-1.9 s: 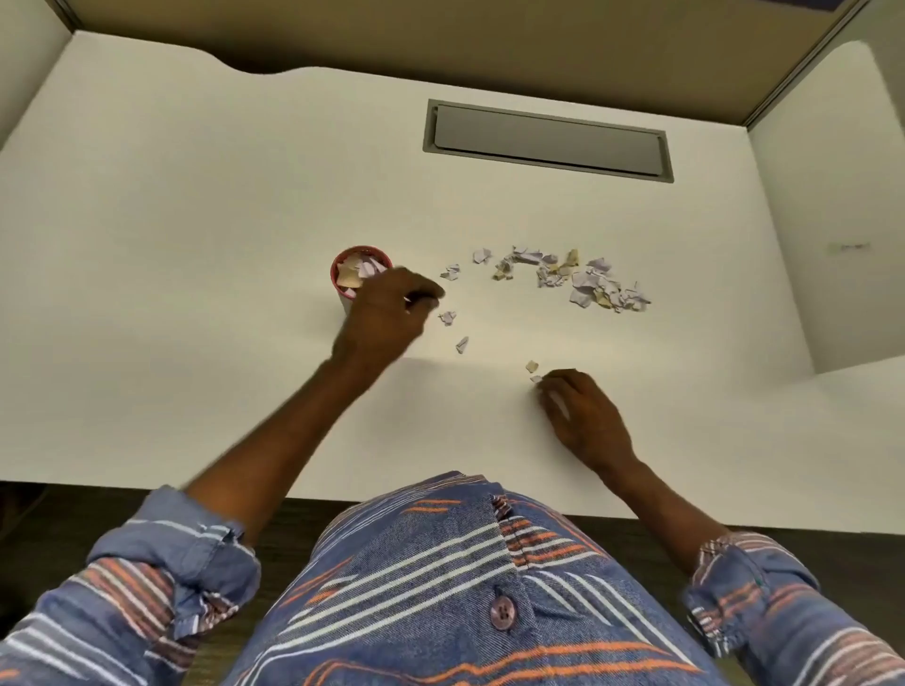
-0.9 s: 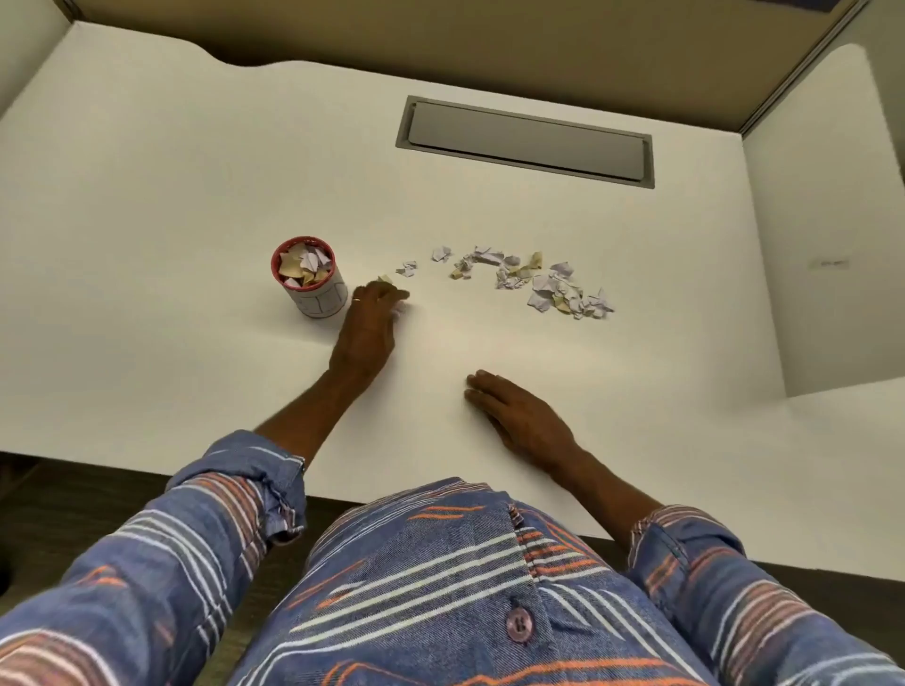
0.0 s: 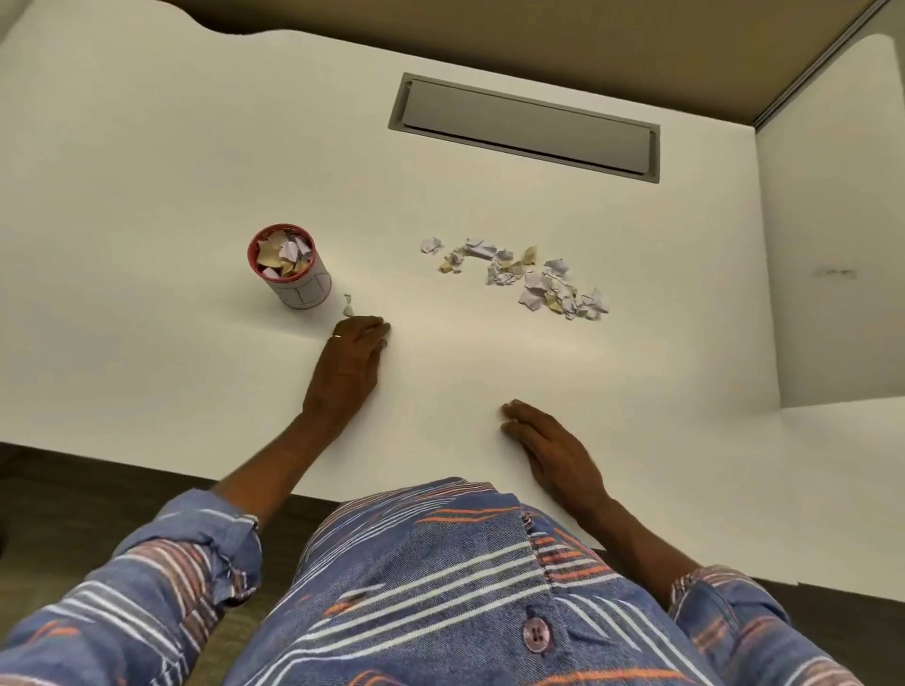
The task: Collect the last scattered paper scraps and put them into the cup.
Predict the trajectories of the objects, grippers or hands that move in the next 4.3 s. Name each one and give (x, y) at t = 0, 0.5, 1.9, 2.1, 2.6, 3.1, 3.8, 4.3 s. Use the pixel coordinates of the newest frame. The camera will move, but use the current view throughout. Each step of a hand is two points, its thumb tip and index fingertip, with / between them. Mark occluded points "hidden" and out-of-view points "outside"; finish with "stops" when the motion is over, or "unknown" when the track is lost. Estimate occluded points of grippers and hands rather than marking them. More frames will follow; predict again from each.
small bunch of white and tan paper scraps: (348, 307) hidden (249, 256) (247, 255) (229, 246) hidden hidden hidden
small bunch of white and tan paper scraps: hidden hidden (443, 381) (375, 325) (304, 238) (284, 237) hidden hidden
left hand: (377, 342)/(383, 325) (369, 334)/(369, 313) (288, 276)/(291, 260) (267, 243)/(281, 233) (242, 230)/(269, 213) (245, 229)/(265, 216) (287, 254)/(299, 262) (285, 268)/(294, 259)
right hand: (521, 438)/(507, 423) (493, 446)/(482, 421) (443, 383)/(440, 373) (378, 323)/(374, 316) (302, 232)/(297, 232) (300, 234)/(291, 228) (495, 281)/(487, 272) (551, 296)/(552, 289)

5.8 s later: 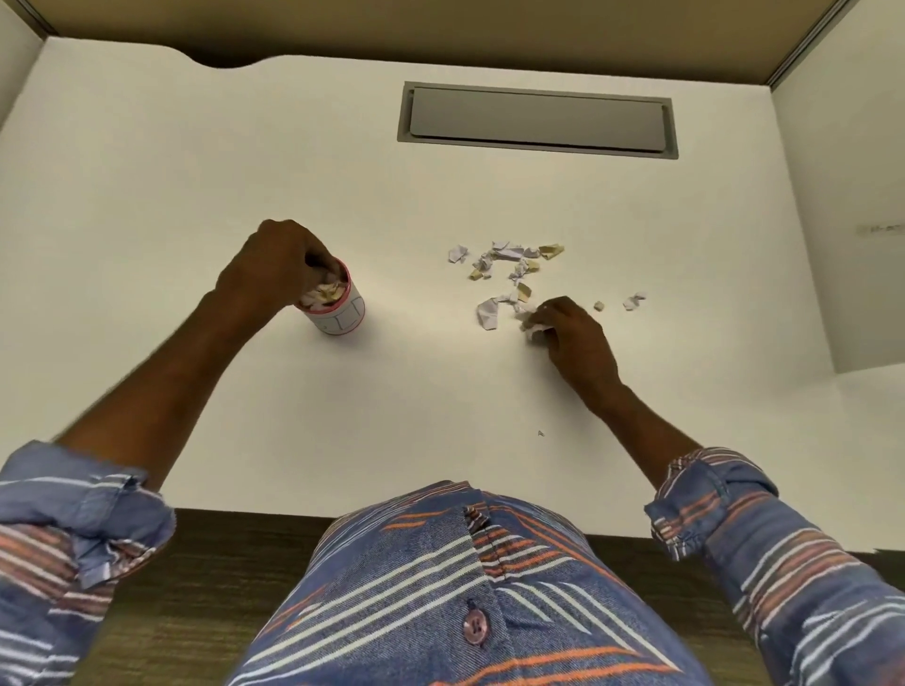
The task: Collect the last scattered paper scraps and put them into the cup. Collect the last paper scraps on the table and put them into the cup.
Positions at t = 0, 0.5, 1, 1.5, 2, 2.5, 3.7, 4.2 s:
pile of crumpled white and yellow paper scraps: (532, 320) (557, 333) (536, 326) (533, 351) (551, 370) (569, 390) (569, 377) (490, 366)
left hand: (326, 273)/(335, 269) (488, 317)/(493, 286) (535, 342)/(543, 302) (505, 349)/(508, 316) (523, 360)/(527, 354) (508, 358)/(501, 365) (417, 303)/(419, 287) (323, 295)/(331, 256)
right hand: (550, 332)/(534, 325) (616, 304)/(625, 284) (546, 351)/(544, 327) (556, 379)/(551, 342) (582, 404)/(563, 369) (594, 395)/(569, 378) (578, 383)/(575, 379) (489, 364)/(487, 356)

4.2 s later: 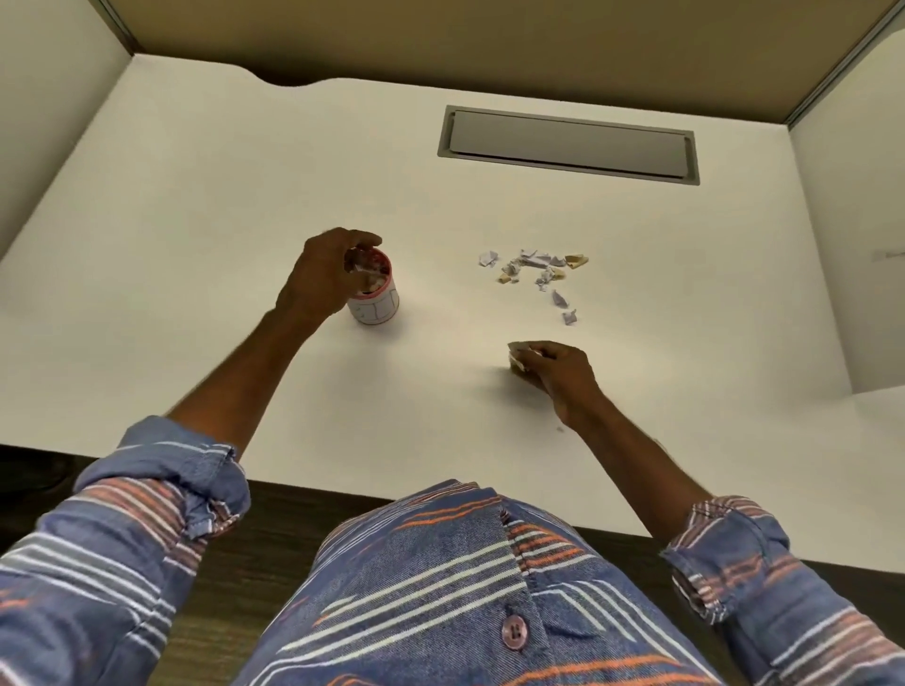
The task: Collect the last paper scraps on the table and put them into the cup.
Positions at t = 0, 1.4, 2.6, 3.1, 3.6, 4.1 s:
pile of crumpled white and yellow paper scraps: (516, 356) (342, 272) hidden hidden hidden hidden
few crumpled white paper scraps: (564, 307) (564, 307) (564, 307) (551, 317) (538, 328) (582, 337)
left hand: (366, 281)/(376, 246) (322, 260)/(338, 239) (367, 280)/(371, 276) (369, 262)/(380, 259) (470, 264)/(477, 248) (517, 284)/(520, 271)
right hand: (514, 357)/(513, 349) (362, 261)/(350, 255) (546, 432)/(544, 398) (543, 333)/(562, 289) (557, 336)/(549, 320) (592, 325)/(586, 299)

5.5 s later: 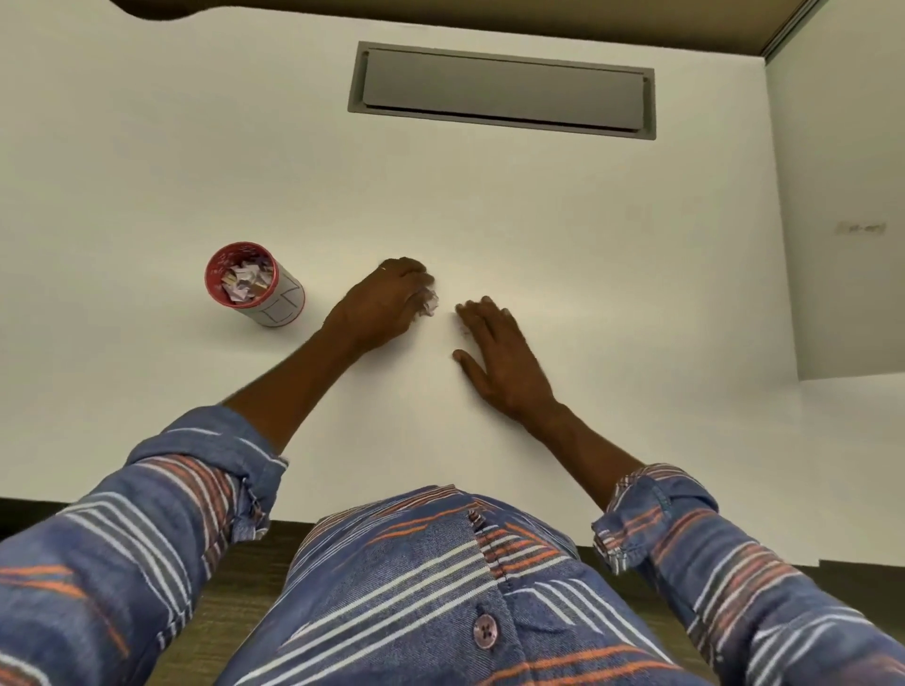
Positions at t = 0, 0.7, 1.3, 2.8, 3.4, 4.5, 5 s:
cluster of white and yellow paper scraps: (427, 300) (422, 309) (402, 306) (145, 265) (238, 258) hidden hidden
few crumpled white paper scraps: hidden hidden (503, 406) (217, 261) hidden hidden hidden
left hand: (421, 294)/(426, 285) (421, 328)/(432, 306) (395, 312)/(402, 296) (158, 258)/(172, 231) (241, 281)/(255, 265) (252, 278)/(268, 264) (253, 280)/(268, 271)
right hand: (461, 349)/(465, 309) (545, 423)/(500, 390) (514, 413)/(508, 398) (239, 272)/(228, 247) (392, 283)/(396, 251) (370, 341)/(382, 296) (285, 267)/(245, 245)

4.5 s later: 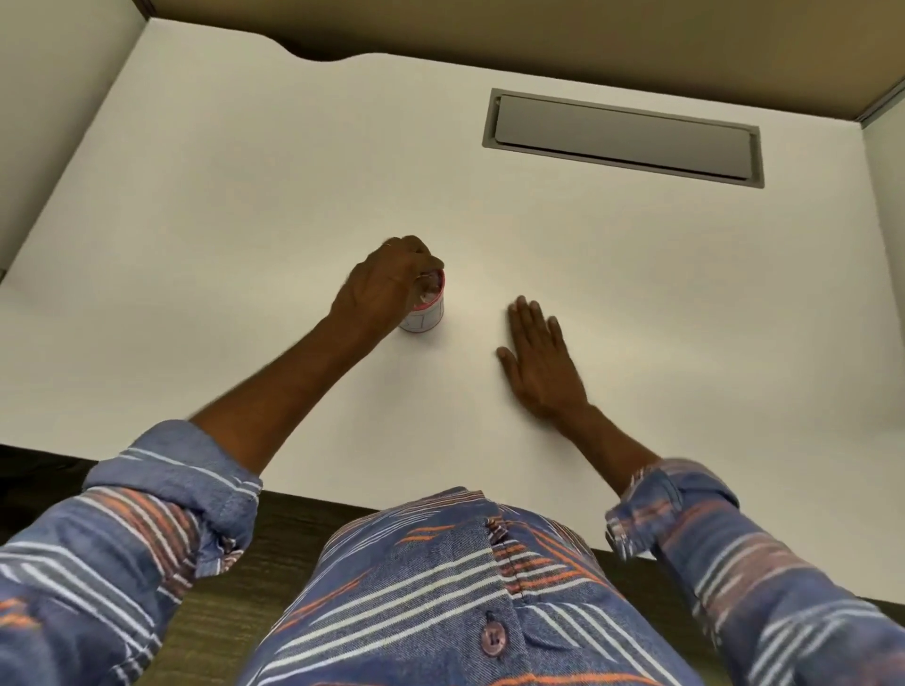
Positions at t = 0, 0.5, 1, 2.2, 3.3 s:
left hand: (427, 282)/(439, 271) (419, 285)/(425, 279) (412, 280)/(418, 290) (378, 266)/(389, 257) (378, 265)/(393, 238)
right hand: (505, 351)/(517, 310) (429, 278)/(398, 255) (490, 314)/(465, 292) (488, 319)/(485, 312) (465, 264)/(453, 257)

